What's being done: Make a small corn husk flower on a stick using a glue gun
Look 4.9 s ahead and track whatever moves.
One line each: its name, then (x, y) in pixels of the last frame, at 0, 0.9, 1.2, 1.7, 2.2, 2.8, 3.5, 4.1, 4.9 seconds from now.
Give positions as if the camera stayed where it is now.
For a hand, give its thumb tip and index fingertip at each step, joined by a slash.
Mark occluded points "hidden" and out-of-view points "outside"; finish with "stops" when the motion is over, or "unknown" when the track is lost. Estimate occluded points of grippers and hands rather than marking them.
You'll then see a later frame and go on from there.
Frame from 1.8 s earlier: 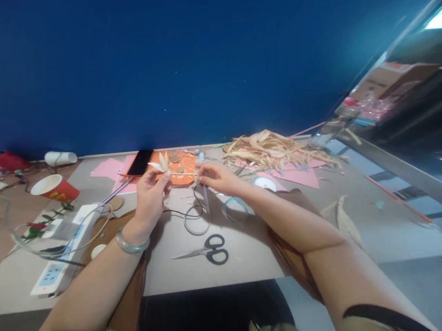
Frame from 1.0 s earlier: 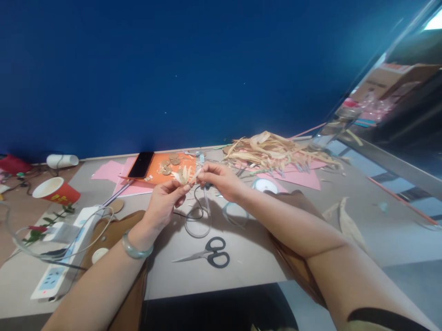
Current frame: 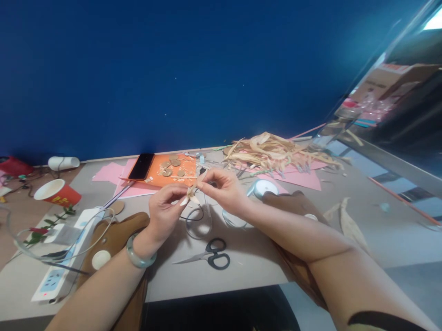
corn husk flower: (191, 194) (191, 195) (190, 193) (180, 187) (173, 177) (173, 179) (185, 179) (193, 191) (193, 195)
left hand: (191, 197)/(189, 194) (192, 198)/(188, 192) (193, 198)/(190, 195) (189, 190)/(182, 188) (182, 183)/(177, 185) (185, 184)/(178, 182) (188, 187)/(187, 184) (194, 195)/(191, 192) (190, 198)/(188, 199)
right hand: (196, 183)/(203, 187) (194, 189)/(200, 194) (194, 188)/(199, 193) (202, 181)/(207, 184) (213, 198)/(211, 200) (203, 179)/(206, 179) (206, 164)/(211, 167) (198, 180)/(205, 184) (199, 187)/(201, 190)

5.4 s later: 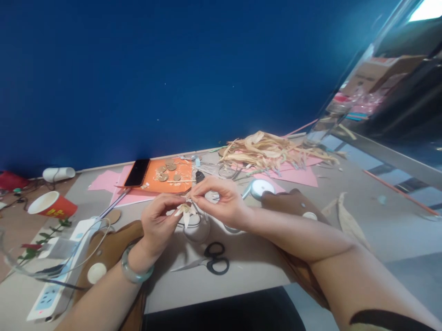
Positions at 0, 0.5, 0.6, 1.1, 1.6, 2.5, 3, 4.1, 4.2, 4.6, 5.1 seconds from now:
corn husk flower: (186, 211) (189, 212) (188, 213) (188, 216) (189, 216) (181, 204) (182, 201) (189, 205) (188, 205) (181, 196) (170, 183)
left hand: (185, 206)/(184, 203) (184, 208)/(184, 204) (183, 208)/(183, 203) (182, 211)/(185, 206) (183, 210)/(185, 207) (183, 202)/(180, 204) (184, 202)/(178, 203) (188, 205)/(188, 208) (188, 205)/(187, 209) (188, 200)/(182, 204) (180, 191)/(174, 194)
right hand: (193, 198)/(195, 203) (194, 206)/(193, 210) (193, 207)/(193, 211) (193, 209)/(192, 212) (191, 207)/(192, 211) (190, 205)/(187, 198) (190, 200)/(188, 198) (187, 201)/(190, 207) (189, 200)/(189, 204) (223, 201)/(225, 207) (232, 225)/(230, 223)

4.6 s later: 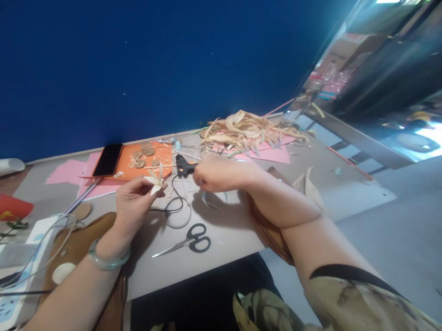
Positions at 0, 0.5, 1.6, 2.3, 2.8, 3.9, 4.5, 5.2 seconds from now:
corn husk flower: (157, 181) (143, 168) (152, 170) (145, 168) (120, 160) (126, 162) (126, 162) (137, 165)
black glue gun: (185, 166) (185, 166) (185, 166) (185, 166) (185, 166) (208, 185) (204, 176) (204, 176)
left hand: (166, 185)/(159, 189) (155, 176)/(149, 180) (163, 179)/(159, 182) (158, 176)/(153, 180) (136, 166)/(130, 172) (141, 168)/(137, 173) (141, 167)/(137, 173) (151, 172)/(146, 176)
right hand: (203, 183)/(205, 188) (214, 204)/(212, 203) (170, 166)/(177, 165) (195, 185)/(189, 186) (192, 184)/(187, 186) (201, 169)/(198, 171) (187, 197)/(189, 200) (175, 184)/(167, 186)

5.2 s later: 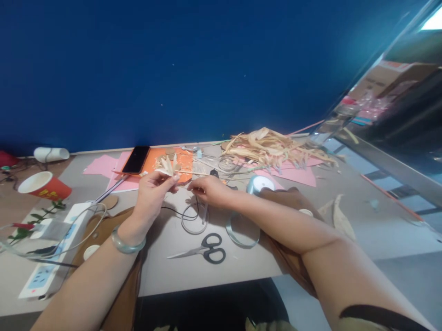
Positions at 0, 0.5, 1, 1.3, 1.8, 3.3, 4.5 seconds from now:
corn husk flower: (168, 167) (176, 171) (183, 181) (180, 177) (185, 184) (181, 180) (180, 185)
left hand: (179, 176)/(173, 179) (184, 179)/(179, 184) (195, 185)/(189, 192) (194, 185)/(190, 186) stops
right hand: (195, 191)/(187, 191) (190, 179)/(189, 176) (188, 180)/(192, 184) (193, 170)/(198, 175) (189, 174)/(193, 179) (212, 143)/(217, 147) (197, 170)/(201, 175)

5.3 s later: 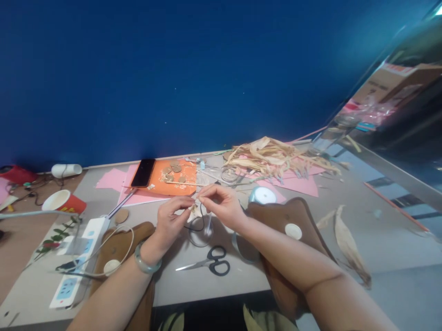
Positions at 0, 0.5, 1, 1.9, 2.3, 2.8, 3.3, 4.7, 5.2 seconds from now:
corn husk flower: (194, 209) (193, 213) (193, 213) (193, 213) (193, 212) (190, 208) (190, 206) (180, 193) (174, 191)
left hand: (191, 207)/(193, 206) (191, 208)/(192, 208) (190, 210)/(192, 207) (190, 210)/(192, 210) (191, 210)/(192, 210) (195, 209)/(193, 211) (195, 209)/(191, 211) (185, 197)/(183, 203) (180, 194)/(179, 200)
right hand: (199, 198)/(202, 200) (196, 206)/(198, 209) (197, 205)/(198, 209) (196, 205)/(195, 207) (196, 205)/(196, 208) (196, 205)/(194, 206) (192, 211)/(194, 205) (222, 203)/(221, 191) (225, 190)/(221, 182)

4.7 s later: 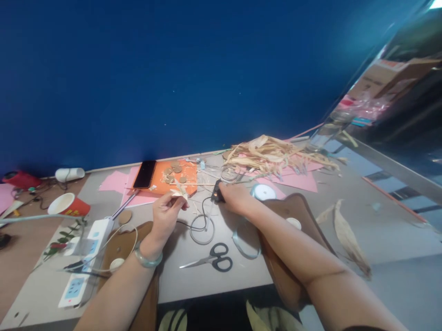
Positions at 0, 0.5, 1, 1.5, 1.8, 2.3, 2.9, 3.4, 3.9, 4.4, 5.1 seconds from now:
corn husk flower: (181, 192) (175, 191) (173, 193) (178, 199) (183, 200) (186, 202) (187, 203) (186, 205) stops
black glue gun: (218, 192) (214, 182) (219, 172) (216, 184) (215, 189) (214, 193) (220, 188) (221, 190) (219, 194) (217, 200) (217, 198)
left hand: (186, 196)/(185, 202) (182, 193)/(181, 199) (180, 193)/(181, 199) (182, 201)/(183, 203) (182, 202)/(185, 204) (181, 205)/(186, 203) (180, 205)/(187, 203) (182, 206)/(187, 206) (183, 210)/(189, 209) stops
right hand: (222, 201)/(221, 190) (226, 189)/(222, 180) (218, 186)/(217, 185) (217, 196)/(213, 191) (217, 200)/(212, 195) (219, 200)/(220, 202) (220, 199)/(216, 194) (221, 199)/(218, 197) (220, 201)/(223, 202) stops

